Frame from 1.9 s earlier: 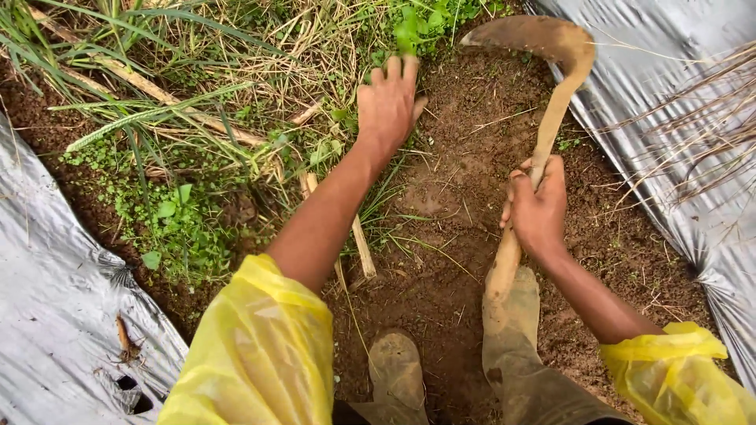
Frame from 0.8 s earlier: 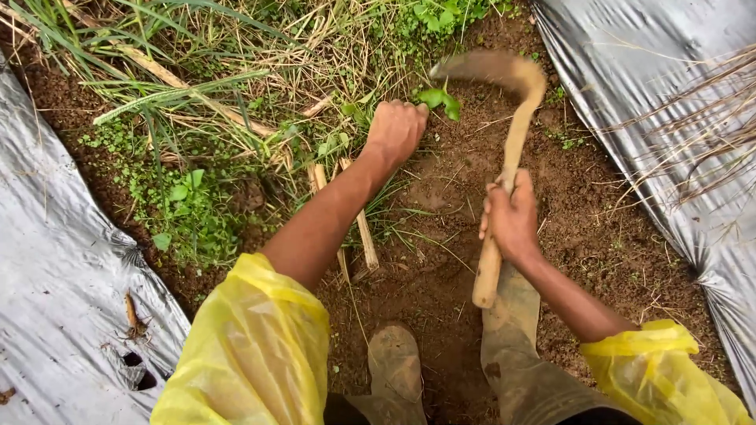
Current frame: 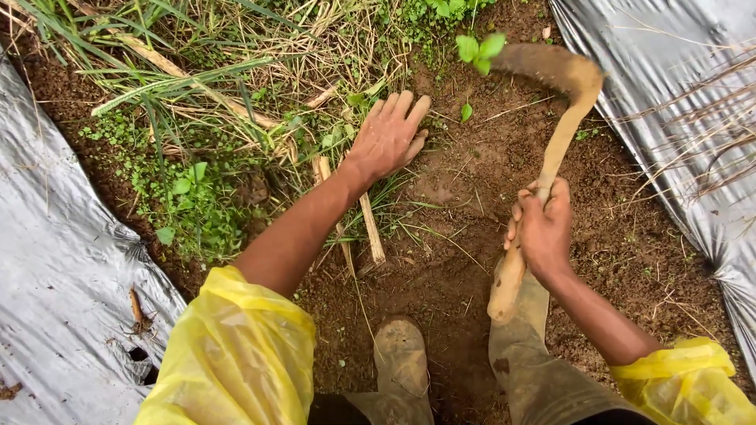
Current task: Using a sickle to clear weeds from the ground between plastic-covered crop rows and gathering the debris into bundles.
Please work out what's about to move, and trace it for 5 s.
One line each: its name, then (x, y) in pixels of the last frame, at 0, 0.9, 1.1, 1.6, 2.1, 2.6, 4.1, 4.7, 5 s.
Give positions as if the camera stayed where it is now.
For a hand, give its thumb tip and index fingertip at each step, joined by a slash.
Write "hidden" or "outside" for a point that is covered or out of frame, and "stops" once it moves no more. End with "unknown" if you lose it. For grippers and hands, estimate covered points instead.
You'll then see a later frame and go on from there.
sickle with wooden handle: (554, 153) (519, 140) (484, 174) (506, 162) (517, 132) (507, 130) (531, 157) (515, 189) (516, 205)
left hand: (420, 139)/(427, 106) (407, 154)/(405, 137) (401, 161)/(400, 143) (399, 163)/(388, 129) (409, 153)/(388, 110) (412, 167)/(398, 127) (400, 186)/(412, 142) (411, 195)/(431, 142) (415, 215)/(427, 166)
right hand: (524, 195)/(527, 184) (487, 187)/(490, 177) (476, 208)/(475, 199) (494, 198)/(493, 188) (494, 172)/(499, 165) (485, 177)/(486, 166) (517, 200)/(519, 196) (513, 220)/(513, 218) (524, 234)/(521, 233)

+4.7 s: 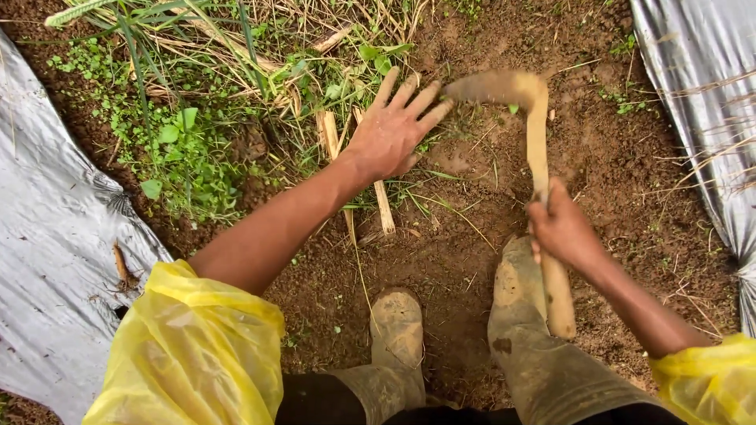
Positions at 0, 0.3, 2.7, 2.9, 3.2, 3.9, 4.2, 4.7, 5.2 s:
sickle with wooden handle: (539, 168) (537, 186) (561, 178) (565, 159) (576, 141) (563, 69) (500, 106) (483, 110) (484, 97)
clump of cut weeds and dry stalks: (366, 109) (361, 114) hidden (358, 146) (350, 123) (340, 98) (335, 107) (329, 113) (330, 117)
left hand: (423, 166)/(453, 107) (426, 187)/(444, 135) unknown
right hand: (532, 202)/(532, 199) (541, 218)/(538, 217) (583, 198)/(582, 188) (549, 176)/(577, 182) (573, 166)/(582, 158) (529, 98)/(537, 89) (501, 150)/(497, 139) (484, 151)/(481, 137) (480, 140)/(476, 128)

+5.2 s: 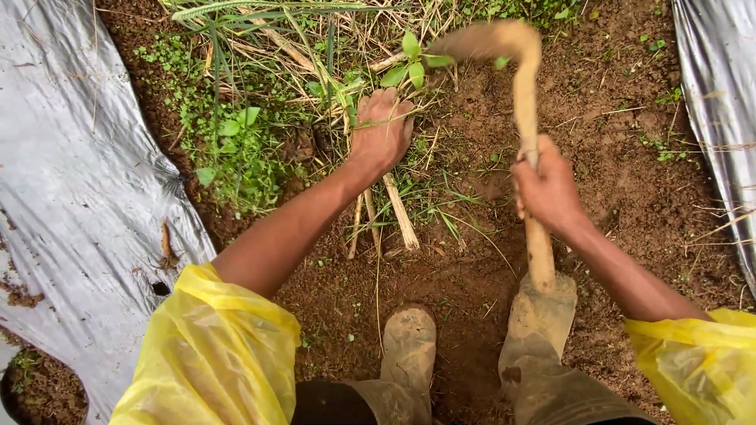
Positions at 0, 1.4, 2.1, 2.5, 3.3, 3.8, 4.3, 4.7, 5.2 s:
sickle with wooden handle: (527, 128) (547, 143) (497, 171) (543, 153) (529, 193) (614, 154) (613, 155) (601, 151) (568, 149)
clump of cut weeds and dry stalks: (376, 130) (377, 158) (373, 167) (372, 174) (373, 187) (377, 179) (375, 188) (377, 181) (363, 197)
left hand: (410, 118)/(407, 111) (406, 159)/(414, 143) (408, 161)/(401, 155) (407, 177)/(402, 157) (445, 214)/(426, 193) (466, 229)/(505, 204) (424, 196)/(409, 173) (442, 192)/(439, 160) (399, 205)/(377, 181)
right hand: (518, 167)/(515, 156) (532, 182)/(528, 171) (493, 209)/(490, 197) (533, 196)/(528, 188) (543, 231)/(541, 227) (601, 191)/(605, 177) (598, 193)/(604, 179) (590, 190)/(594, 174) (565, 191)/(565, 156)

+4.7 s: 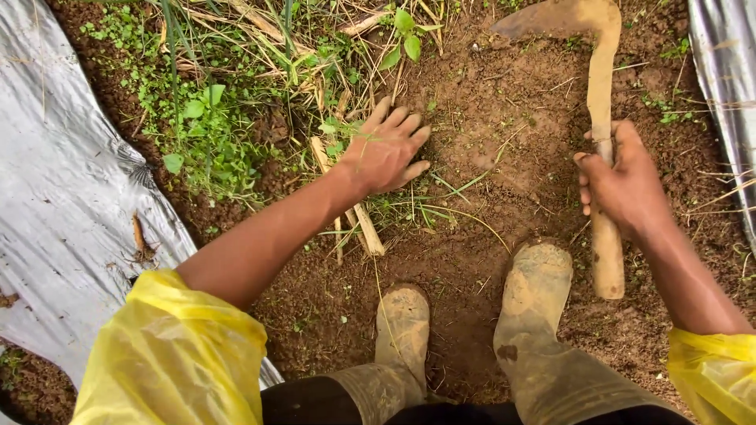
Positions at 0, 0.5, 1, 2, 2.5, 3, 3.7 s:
sickle with wooden handle: (600, 116) (563, 115) (523, 125) (492, 135) (470, 120) outside outside
clump of cut weeds and dry stalks: (360, 159) (347, 177) (338, 207) (344, 218) (349, 212) (344, 215) (353, 231)
left hand: (430, 167)/(426, 133) (384, 184)/(362, 159) (361, 209)/(343, 172) (351, 217)/(334, 183) (355, 192)/(325, 168) (386, 193)/(348, 171) (360, 240)/(371, 192)
right hand: (587, 159)/(591, 141) (560, 161)/(560, 123) (532, 170)/(526, 125) (491, 176)/(494, 165) (482, 156)/(481, 147) (487, 11)/outside (488, 28)/(480, 21)

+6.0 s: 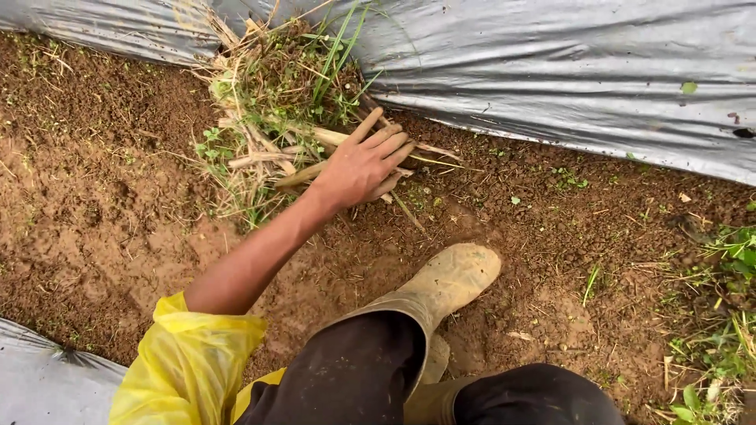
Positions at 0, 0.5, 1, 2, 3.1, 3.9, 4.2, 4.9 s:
sickle with wooden handle: hidden hidden hidden (334, 102) (371, 186) (220, 234) (223, 228) (214, 222)
bundle of dry stalks and weeds: (289, 118) (286, 118) (259, 100) (215, 174) (265, 138) (104, 229) (130, 242) (128, 246)
left hand: (401, 179)/(411, 152) (411, 180)/(413, 162) (433, 155)/(437, 146) (201, 223)/(194, 244) (253, 157)/(279, 170) (93, 243)/(137, 263) (121, 247)/(152, 263) (186, 199)/(177, 185)

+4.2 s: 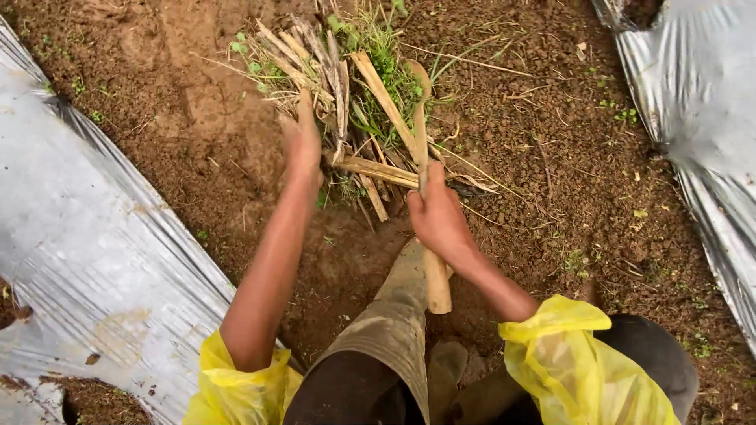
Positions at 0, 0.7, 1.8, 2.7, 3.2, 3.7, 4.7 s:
sickle with wooden handle: (422, 159) (431, 152) (431, 173) (459, 140) (437, 129) (458, 135) (458, 149)
bundle of dry stalks and weeds: (352, 109) (341, 108) (345, 116) (340, 118) (353, 86) (379, 81) (402, 60)
left hand: (308, 87)/(287, 111) (420, 99)/(412, 68) (400, 102)/(387, 89) (276, 123)/(271, 128) (357, 85)/(311, 103) (391, 80)/(325, 75) (407, 76)/(332, 74)
right hand: (417, 203)/(420, 177) (424, 188)/(431, 155) (419, 201)/(425, 184) (464, 154)/(463, 145) (437, 149)/(454, 139) (467, 152)/(469, 141) (446, 178)/(466, 139)

